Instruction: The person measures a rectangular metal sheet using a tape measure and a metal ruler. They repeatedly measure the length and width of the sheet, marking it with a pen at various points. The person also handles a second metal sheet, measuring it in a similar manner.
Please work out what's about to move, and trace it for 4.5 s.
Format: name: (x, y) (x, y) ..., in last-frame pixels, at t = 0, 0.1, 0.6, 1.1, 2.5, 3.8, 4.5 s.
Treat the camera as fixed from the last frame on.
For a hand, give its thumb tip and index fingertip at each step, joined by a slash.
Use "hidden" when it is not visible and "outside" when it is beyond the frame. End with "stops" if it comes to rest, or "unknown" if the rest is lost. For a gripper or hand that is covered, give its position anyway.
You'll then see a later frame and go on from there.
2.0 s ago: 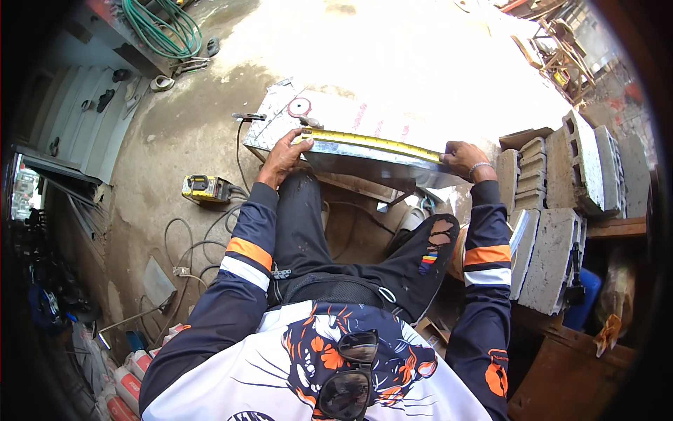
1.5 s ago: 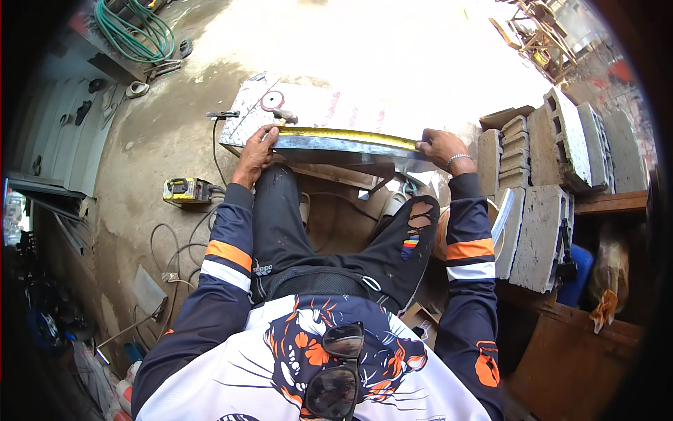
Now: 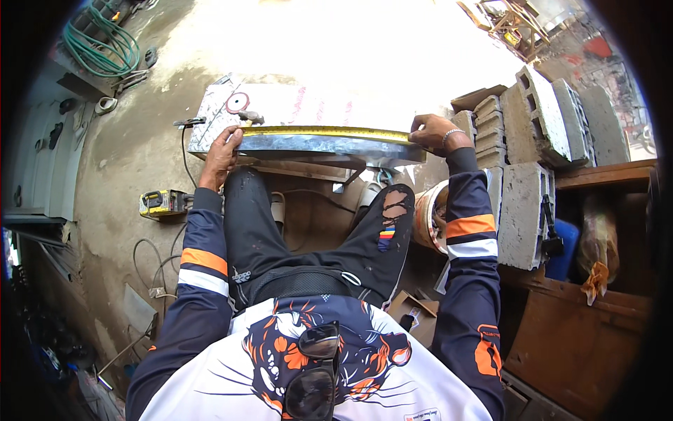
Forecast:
yellow tape measure: (331, 131) (334, 132) (335, 134) (333, 135) (459, 145) (397, 181) (396, 178)
rectangular metal sheet with folded edges: (326, 147) (329, 148) (329, 149) (327, 149) (331, 151) (311, 182) (304, 181)
left hand: (240, 130)/(244, 130) (239, 131)/(243, 130) (239, 128)/(242, 128) (239, 128)/(243, 129) (239, 125)/(241, 126) (209, 136)/(213, 135) (200, 138)/(206, 135)
right hand: (414, 138)/(417, 133) (418, 140)/(420, 135) (420, 145)/(420, 143) (418, 149)/(417, 147) (449, 171)/(446, 171) (388, 209)/(385, 213) (388, 208)/(386, 211)

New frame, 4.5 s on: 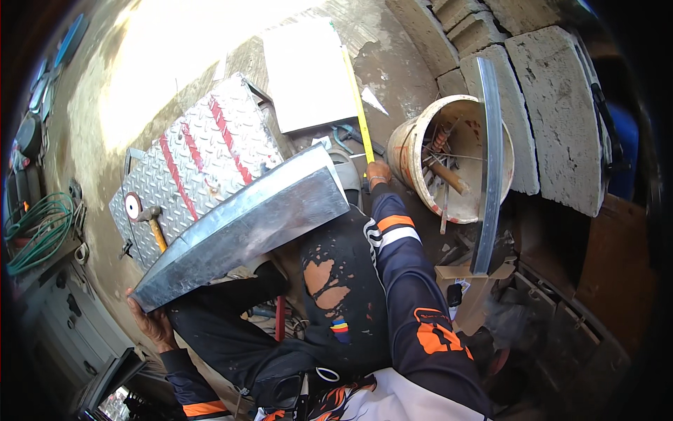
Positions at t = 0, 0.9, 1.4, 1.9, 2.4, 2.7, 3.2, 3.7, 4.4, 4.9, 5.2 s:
yellow tape measure: (362, 118) (366, 67) (440, 41) (201, 202) (210, 214) (186, 250) (179, 232) (181, 245) (174, 249) (169, 247) (169, 248)
rectangular metal sheet with folded edges: (247, 224) (238, 223) (192, 245) (190, 262) (204, 250) (195, 264) (198, 251) (196, 261) (191, 265) stops
left hand: (128, 303)/(131, 287) (135, 293)/(140, 281) (138, 277)/(143, 263) (169, 285)/(151, 261) (156, 282)/(144, 253) (137, 295)/(140, 270) (127, 272)/(135, 259) (135, 281)/(143, 270) (129, 289)/(139, 269) (132, 282)/(136, 272) (134, 281)/(135, 272)
right hand: (373, 161)/(372, 164) (368, 151)/(365, 152) (437, 197)/(425, 205) (303, 235)/(346, 230) (297, 189)/(337, 163) (280, 180)/(313, 151) (274, 162)/(310, 138) (258, 187)/(272, 166) (244, 197)/(258, 177) (236, 196)/(250, 176) (232, 200)/(248, 181)

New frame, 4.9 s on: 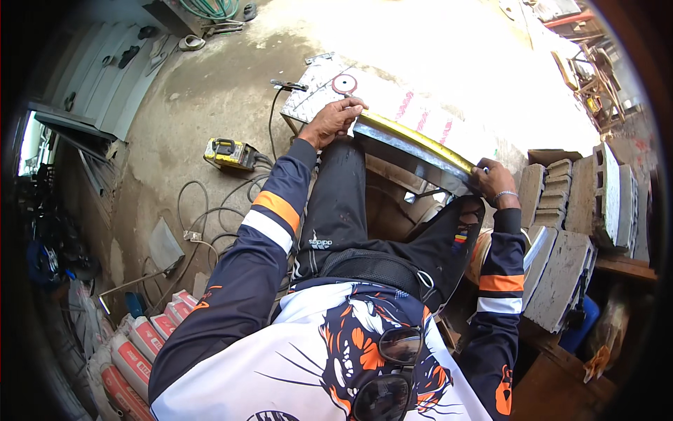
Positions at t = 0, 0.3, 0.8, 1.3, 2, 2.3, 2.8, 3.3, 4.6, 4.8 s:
left hand: (361, 108)/(366, 110) (360, 109)/(364, 109) (359, 107)/(365, 107) (361, 114)/(366, 110) (362, 126)/(365, 110) (361, 119)/(366, 109) (359, 111)/(366, 109) stops

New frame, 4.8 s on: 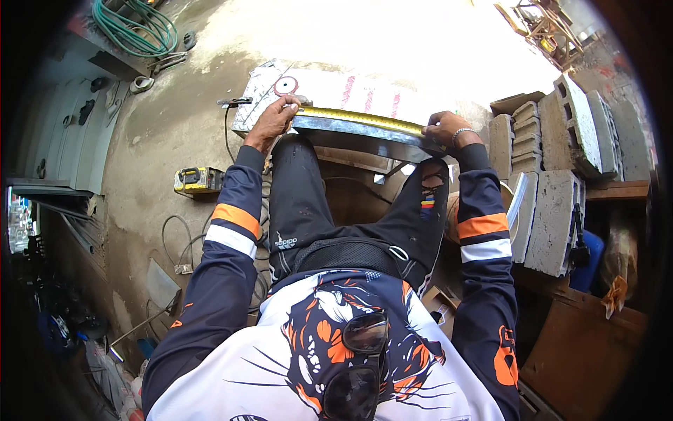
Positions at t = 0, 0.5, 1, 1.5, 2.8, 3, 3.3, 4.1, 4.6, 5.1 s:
small white marking chalk: hidden hidden hidden (376, 166) (393, 138) (394, 138) (394, 138) hidden hidden hidden
left hand: (299, 106)/(301, 107) (297, 106)/(300, 105) (297, 136)/(299, 113) (376, 167)/(375, 162) (397, 144)/(393, 135) (397, 144)/(396, 136) (398, 143)/(397, 135) (400, 142)/(398, 134) stops
right hand: (425, 132)/(430, 130) (435, 136)/(441, 132) stops

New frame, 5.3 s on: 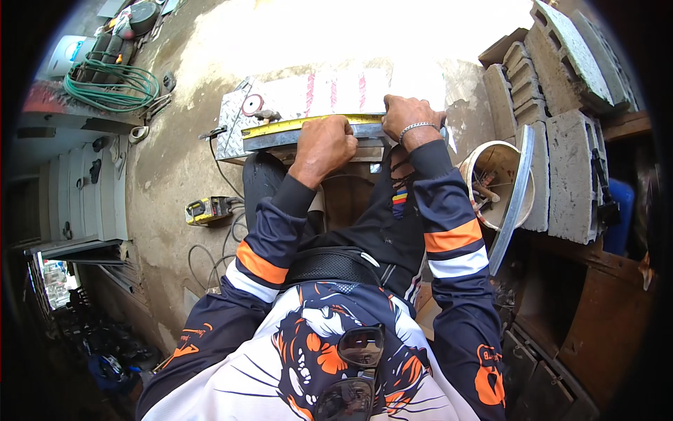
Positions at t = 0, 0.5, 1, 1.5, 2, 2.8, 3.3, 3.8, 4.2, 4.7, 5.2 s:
rectangular metal sheet with folded edges: (302, 136) (321, 131) (320, 131) (324, 131) (326, 129) (317, 138) stops
small white marking chalk: hidden (313, 150) (303, 143) (263, 123) hidden hidden hidden hidden hidden hidden hidden
left hand: (347, 134)/(342, 130) (308, 148)/(310, 147) (298, 142)/(299, 140) (259, 122)/(261, 117) (256, 131)/(258, 134) (242, 129)/(249, 124) (248, 126)/(253, 122) stops
right hand: (394, 117)/(390, 110) (397, 118)/(393, 112) (392, 117)/(400, 113) (393, 117)/(400, 112) (394, 115)/(400, 110) stops

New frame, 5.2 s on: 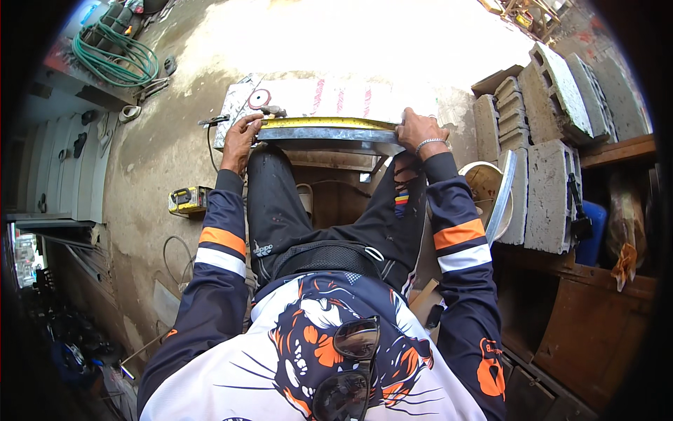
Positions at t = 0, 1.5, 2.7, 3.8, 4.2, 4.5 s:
yellow tape measure: (333, 122) (462, 171) (539, 62) outside (494, 54) (477, 58)
rectangular metal sheet with folded edges: (328, 138) (352, 132) (271, 25) (294, 94) (304, 97) (310, 112)
left hand: (260, 120)/(262, 116) (352, 149)/(349, 117) (240, 84)/(263, 70) (303, 122)/(320, 107) (355, 138)/(342, 121) (354, 144)/(344, 126)
right hand: (403, 128)/(408, 120) (456, 218)/(453, 222) (498, 123)/(480, 131) (398, 98)/(381, 109) (426, 117)/(414, 124) (432, 116)/(419, 125)

